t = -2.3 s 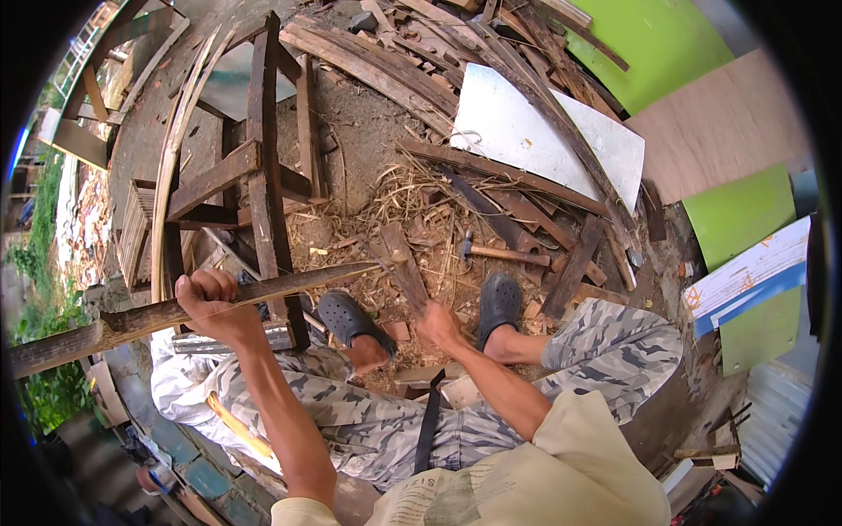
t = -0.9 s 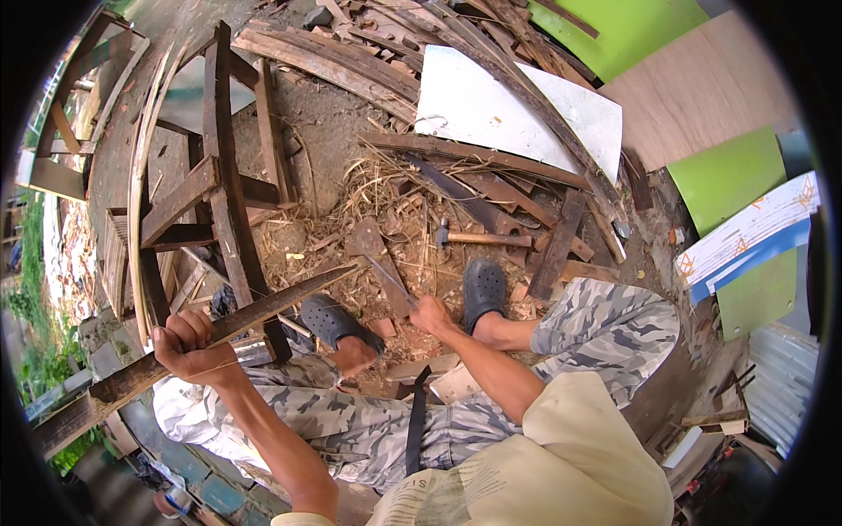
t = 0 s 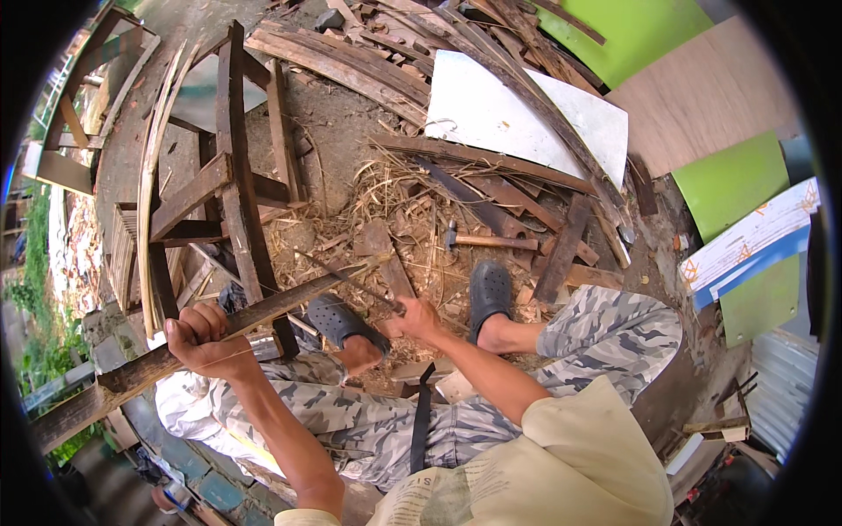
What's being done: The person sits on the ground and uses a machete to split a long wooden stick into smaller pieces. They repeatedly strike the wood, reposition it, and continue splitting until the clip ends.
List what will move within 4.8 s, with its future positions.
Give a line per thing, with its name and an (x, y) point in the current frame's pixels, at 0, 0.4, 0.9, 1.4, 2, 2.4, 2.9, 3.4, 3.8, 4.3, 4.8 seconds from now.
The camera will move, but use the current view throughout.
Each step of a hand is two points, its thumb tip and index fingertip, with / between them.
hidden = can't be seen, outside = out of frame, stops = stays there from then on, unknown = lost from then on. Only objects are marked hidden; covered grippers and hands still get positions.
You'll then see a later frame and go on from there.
machete with wooden handle: (355, 284) (370, 285) (402, 274) (341, 290) (353, 297) (383, 288) (376, 272) (360, 282) (385, 281) (381, 282) (404, 274)
left hand: (165, 322)/(194, 345) (162, 326)/(190, 346) (167, 328)/(194, 348) (158, 332)/(184, 351) (169, 317)/(196, 338) (171, 314)/(198, 332) (175, 300)/(201, 320) (174, 306)/(203, 324) (165, 311)/(193, 329) (155, 311)/(181, 332) (158, 327)/(184, 345)
right hand: (398, 310)/(402, 306) (409, 315)/(412, 306) (421, 313)/(425, 310) (384, 332)/(389, 323) (387, 326)/(391, 318) (405, 320)/(409, 310) (412, 307)/(414, 302) (388, 318)/(387, 308) (410, 310)/(408, 303) (424, 313)/(429, 308) (430, 313)/(435, 310)

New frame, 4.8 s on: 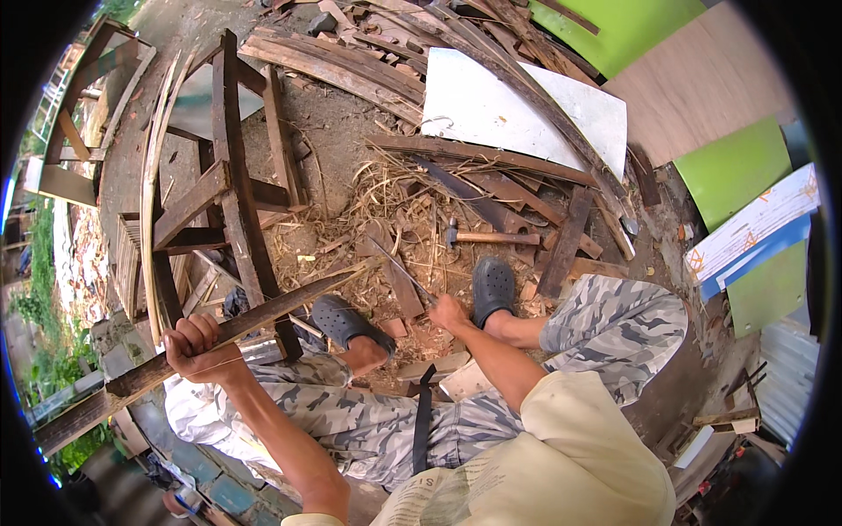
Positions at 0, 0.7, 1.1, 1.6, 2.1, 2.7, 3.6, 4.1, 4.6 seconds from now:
long split bamboo strip: (237, 326) (287, 247) (279, 304) (281, 303) (264, 319) (195, 362) (210, 353) (215, 347) (215, 341)
machete with wooden handle: (405, 274) (471, 140) (584, 81) (608, 94) (530, 105) (435, 180) (344, 301) (367, 284) (372, 289)
left hand: (162, 334)/(187, 351) (150, 391)/(169, 395) (152, 371)/(172, 376) (156, 373)/(169, 358) (155, 385)/(149, 365) (152, 396)/(158, 346) (183, 383)/(204, 336) (179, 379)/(202, 332) (170, 369)/(196, 333)
right hand: (433, 311)/(439, 308) (474, 206)/(486, 218) (550, 170)/(541, 156) (560, 167)/(554, 158) (509, 173)/(523, 189) (454, 240)/(473, 239) (387, 345)/(398, 337) (405, 326)/(412, 317) (401, 317)/(408, 308)

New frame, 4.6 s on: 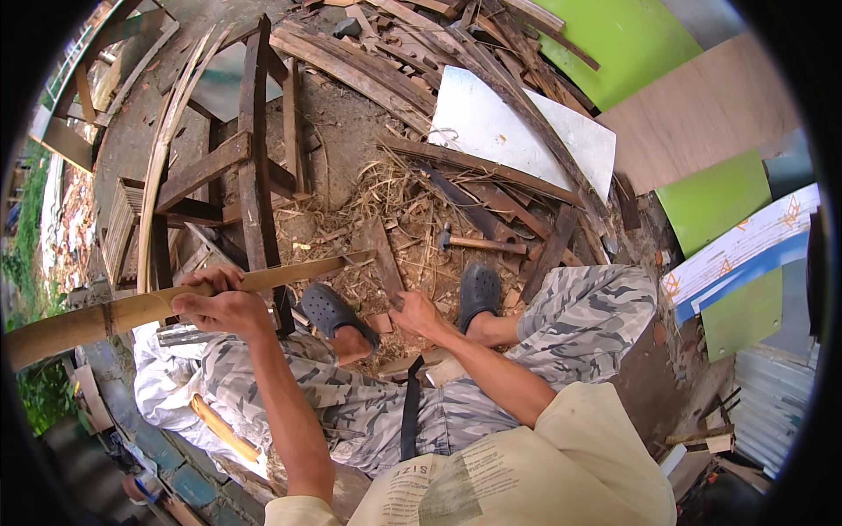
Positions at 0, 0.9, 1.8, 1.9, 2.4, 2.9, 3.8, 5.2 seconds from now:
machete with wooden handle: (368, 279) (348, 277) (401, 280) (381, 276) (373, 280) (393, 277) (350, 283) (397, 279)
left hand: (171, 306)/(203, 279) (174, 316)/(205, 283) (169, 331)/(201, 297) (169, 330)/(203, 297) (168, 325)/(210, 294) (165, 327)/(207, 298) (175, 290)/(205, 286) (192, 290)/(209, 292)
right hand: (393, 308)/(400, 301) (386, 309)/(391, 301) (414, 313)/(423, 309) (405, 313)/(412, 305) (404, 309)/(410, 299) (411, 306)/(415, 298) (398, 317)/(400, 306) (425, 309)/(426, 305)

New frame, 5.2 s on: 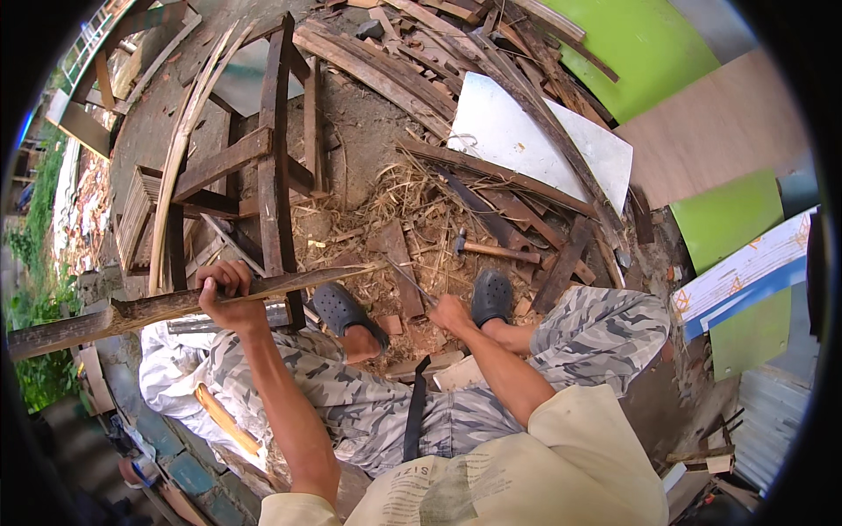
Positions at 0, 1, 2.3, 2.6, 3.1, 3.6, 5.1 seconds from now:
long split bamboo strip: (247, 289) (286, 254) (531, 169) (532, 178) (539, 164) (494, 174) (430, 243)
machete with wooden handle: (410, 281) (512, 167) (683, 90) (731, 108) hidden outside (523, 1)
left hand: (207, 281)/(223, 284) (179, 312)/(185, 280) (564, 165)/(532, 165) (582, 155)/(554, 180) (584, 135)/(555, 166) (535, 104)/(527, 145) (422, 181)/(446, 197)
right hand: (436, 312)/(438, 309) (494, 200)/(490, 215) (626, 113)/(624, 110) (697, 106)/(674, 87) (680, 17)/(681, 23) (660, 21)/(649, 17) (482, 100)/(473, 91)

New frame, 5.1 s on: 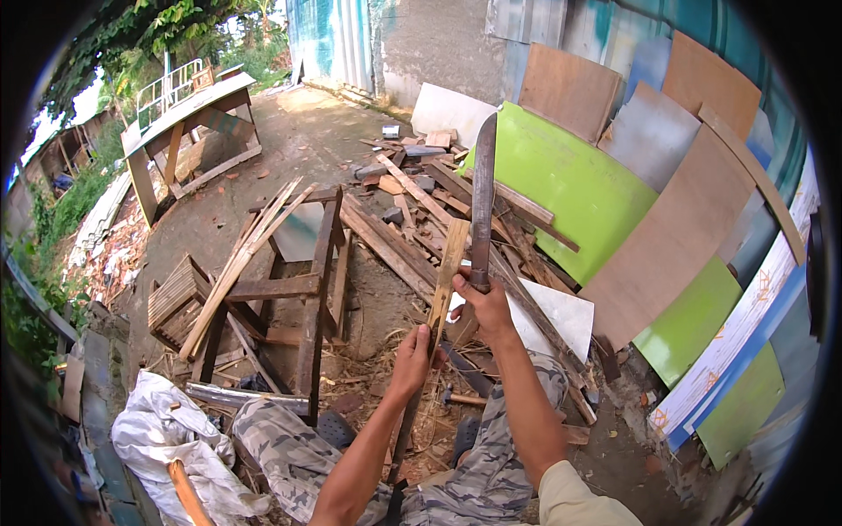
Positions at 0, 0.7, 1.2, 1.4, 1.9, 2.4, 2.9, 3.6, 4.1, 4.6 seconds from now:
long split bamboo strip: (424, 362) (432, 342) (426, 342) (426, 342) (435, 341) (439, 344) (436, 343) (320, 288) (328, 261) (329, 294)
machete with wooden handle: (482, 217) (491, 218) (484, 217) (487, 216) (501, 221) (518, 230) (511, 225) (536, 256) (523, 248) (467, 260)
thin bamboo splinter: hidden (437, 260) (403, 284) (382, 280) hidden hidden hidden hidden hidden hidden
left hand: (421, 324)/(436, 338) (438, 246)/(435, 250) (382, 272)/(387, 278) (368, 277)/(374, 281) (411, 302)/(409, 296) (437, 303)/(433, 303) (433, 265)/(437, 264) (271, 147)/(281, 142) (277, 216)/(290, 208) (272, 282)/(283, 291)
right hand: (457, 276)/(454, 272) (448, 289)/(451, 283) (443, 285)/(446, 283) (448, 283)/(451, 281) (460, 278)/(460, 273) (468, 279)/(469, 278) (463, 280)/(460, 283) (503, 270)/(502, 268) (489, 277)/(489, 277) (448, 310)/(453, 312)

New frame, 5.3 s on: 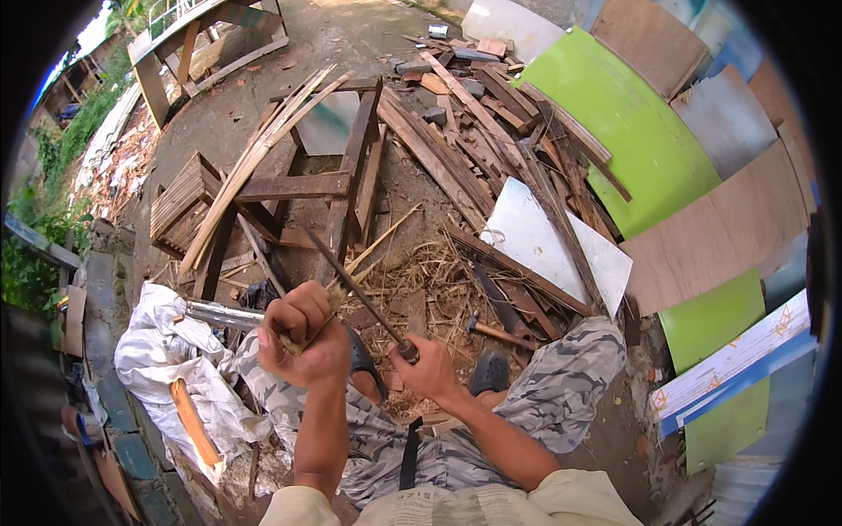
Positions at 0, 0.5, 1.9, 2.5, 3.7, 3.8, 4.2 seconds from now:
long split bamboo strip: (342, 279) (341, 278) (341, 274) (332, 273) (328, 305) (328, 305) (345, 308)
machete with wooden handle: (362, 296) (371, 288) (338, 294) (390, 271) (395, 300) stops
left hand: (258, 334)/(300, 340) (249, 339)/(291, 345) (236, 335)/(272, 341) (225, 321)/(263, 330) (253, 385)/(241, 288) (259, 348)/(255, 286) (307, 325)/(311, 298)
right hand: (392, 349)/(403, 349) (396, 342)/(405, 337) (390, 342)/(397, 334) (412, 313)/(420, 313) (411, 345)/(422, 343) (410, 345)/(423, 346) (415, 345)/(421, 357)

